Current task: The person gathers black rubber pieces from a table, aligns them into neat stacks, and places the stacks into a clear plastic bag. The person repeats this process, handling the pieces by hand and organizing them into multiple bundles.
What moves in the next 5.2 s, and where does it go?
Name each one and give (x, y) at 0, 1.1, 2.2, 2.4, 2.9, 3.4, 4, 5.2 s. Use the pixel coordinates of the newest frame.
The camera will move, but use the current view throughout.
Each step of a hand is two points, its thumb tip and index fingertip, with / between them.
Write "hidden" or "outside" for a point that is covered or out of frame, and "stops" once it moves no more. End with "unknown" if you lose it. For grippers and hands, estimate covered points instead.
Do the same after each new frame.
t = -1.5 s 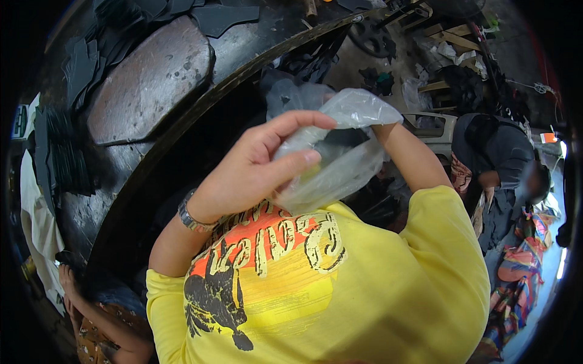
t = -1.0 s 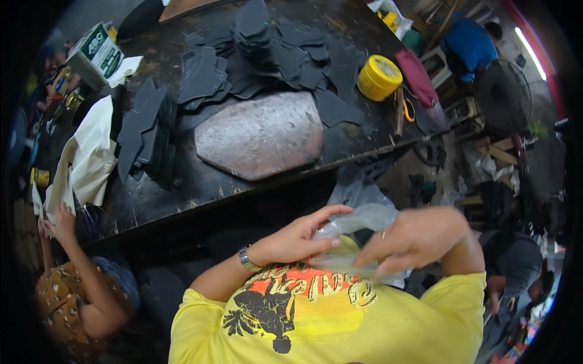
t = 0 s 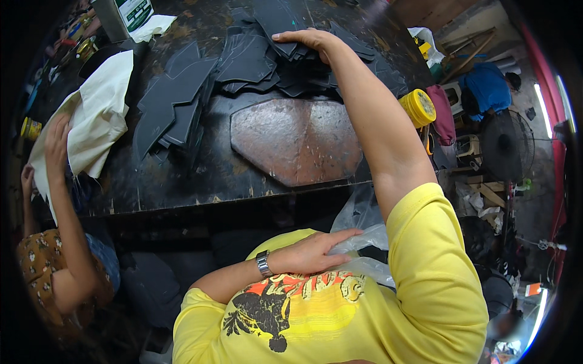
clear plastic bag: (363, 237) (362, 236) (360, 230) (360, 230) (358, 232) (370, 229) (366, 222) (366, 222)
stack of black and teal rubber pieces: (287, 27) (264, 32) (254, 37) (256, 37) (250, 40) (272, 34) (273, 38) (311, 58)
left hand: (349, 259)/(361, 228) (349, 259)/(358, 228) (349, 252)/(355, 222) (345, 251)/(353, 220) (345, 251)/(351, 222) (348, 236)/(357, 203) (285, 43)/(251, 39) (309, 47)/(298, 36)
right hand: (272, 40)/(295, 41) (268, 60)/(298, 27) (264, 72)/(292, 28) (265, 69)/(292, 30) (265, 77)/(283, 29) (284, 60)/(299, 25) (287, 75)/(300, 32) (333, 55)/(327, 42)

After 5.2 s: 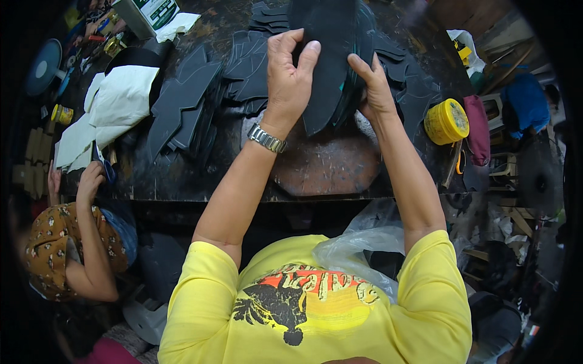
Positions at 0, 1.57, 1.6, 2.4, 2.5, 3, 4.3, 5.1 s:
clear plastic bag: (364, 241) (364, 241) (364, 241) (364, 241) (364, 241) (385, 253) (410, 270) (394, 268)
stack of black and teal rubber pieces: (330, 59) (471, 268) (472, 266) (417, 282) (414, 279) (403, 274) (384, 252) (379, 272)
left hand: (321, 48)/(311, 36) (441, 287)/(506, 250) (436, 302)/(500, 270) (371, 310)/(405, 305) (363, 309)/(394, 304) (379, 224)/(377, 220) (373, 270)/(380, 264) (343, 274)/(363, 255)
right hand: (350, 57)/(350, 42) (462, 250)/(455, 209) (457, 260)/(451, 221) (428, 276)/(419, 256) (427, 274)/(416, 255) (401, 282)/(397, 254) (357, 247)/(372, 227) (398, 303)/(407, 285)

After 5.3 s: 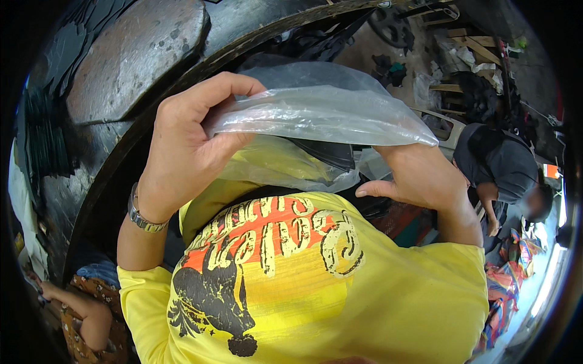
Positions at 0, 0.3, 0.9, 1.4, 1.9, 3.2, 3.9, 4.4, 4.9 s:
clear plastic bag: (314, 118) (319, 113) (313, 120) (340, 110) (335, 116) (306, 129) (315, 122) (318, 127) (322, 79)
left hand: (252, 131)/(256, 98) (267, 92)/(287, 62) (237, 146)/(246, 62) (284, 25)/(311, 15) (309, 79)/(337, 43) (234, 195)/(261, 127) (306, 190)/(305, 172) (294, 199)/(301, 96) (327, 122)/(327, 97)
right hand: (368, 184)/(377, 140) (317, 152)/(327, 137) (387, 195)/(388, 175) (348, 134)/(336, 111) (314, 83)/(308, 69) (334, 188)/(323, 179) (313, 179)/(322, 123) (323, 161)/(288, 157) outside

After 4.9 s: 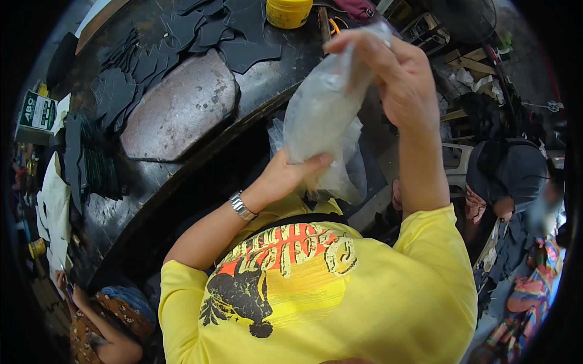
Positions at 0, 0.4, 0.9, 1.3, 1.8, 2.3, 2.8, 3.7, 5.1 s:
clear plastic bag: (323, 132) (344, 148) (309, 168) (316, 164) (319, 153) (329, 159) (338, 155) (404, 117) outside
stack of black and teal rubber pieces: hidden hidden hidden hidden hidden hidden hidden (389, 117) outside
left hand: (332, 164)/(332, 146) (243, 145)/(259, 117) (254, 147)/(268, 126) (304, 202)/(306, 156) (332, 169)/(320, 178) (326, 167)/(323, 147) (338, 136)/(328, 144) (151, 171)/(150, 157) (158, 165)/(157, 160)
right hand: (357, 39)/(331, 45) (513, 208)/(487, 197) (294, 188)/(280, 170) (305, 185)/(297, 187) (327, 196)/(326, 152) (334, 158)/(331, 165) (333, 189)/(342, 140) (464, 92)/(445, 88) outside

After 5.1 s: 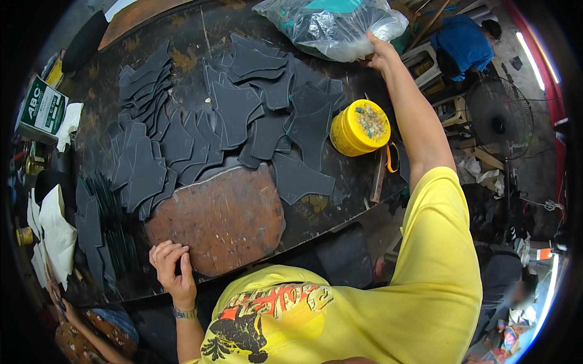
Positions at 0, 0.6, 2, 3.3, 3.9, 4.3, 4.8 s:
clear plastic bag: (332, 25) (334, 34) (349, 44) stops
stack of black and teal rubber pieces: (323, 20) (323, 33) hidden hidden (332, 33) stops
black three-pointed rubber piece: (297, 179) (297, 179) (316, 187) (252, 202) (232, 187) stops
black three-pointed rubber piece: (415, 172) (415, 172) (415, 172) (420, 171) (216, 252) (205, 249) (209, 244)
left hand: (185, 254)/(184, 250) (183, 251)/(183, 247) (253, 216)/(251, 193) (247, 193)/(250, 165) (196, 239)/(189, 221) (186, 240)/(173, 221) (221, 245)/(183, 217)
right hand: (363, 31)/(364, 36) (369, 39)/(371, 42) (334, 183)/(335, 176) (421, 166)/(422, 162) (219, 229)/(221, 230) (228, 209)/(226, 199) (235, 194)/(245, 163)

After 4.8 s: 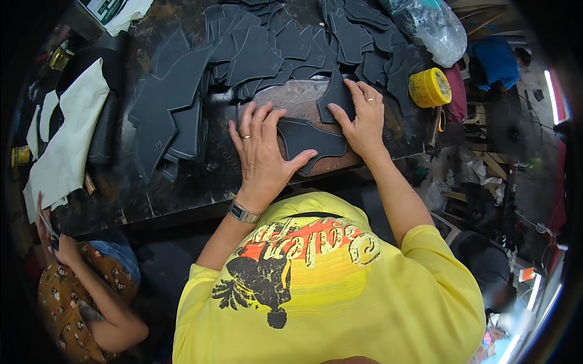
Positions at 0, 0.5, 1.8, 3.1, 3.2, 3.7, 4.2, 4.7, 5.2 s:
black three-pointed rubber piece: (334, 98) (339, 99) (330, 99) (327, 108) (325, 106) (327, 101) (352, 115) stops
black three-pointed rubber piece: (310, 142) (313, 147) (305, 143) (302, 148) (302, 147) (304, 139) (299, 135) (301, 135) (291, 116)
yellow plastic jar: (429, 87) (429, 87) (429, 87) (429, 87) (429, 87) (429, 87) (429, 87) (426, 76) (436, 75)
wooden-handled hammer: (434, 127) (434, 127) (434, 127) (434, 127) (434, 127) (434, 127) (434, 127) (416, 116) (417, 95)
left hand: (310, 152)/(283, 112) (293, 139)/(285, 107) (262, 126)/(265, 107) (273, 140)/(268, 116) (272, 139)/(264, 112) (277, 138)/(263, 109) (270, 132)/(253, 102) (268, 134)/(262, 112) (336, 146)/(349, 134)
right hand: (331, 107)/(348, 82) (337, 105)/(351, 82) (335, 113)/(334, 104) (321, 131)/(330, 102) (321, 126)/(333, 93) (332, 120)/(334, 90) (394, 102)/(405, 80) (423, 76)/(438, 64) (411, 106)/(420, 94)

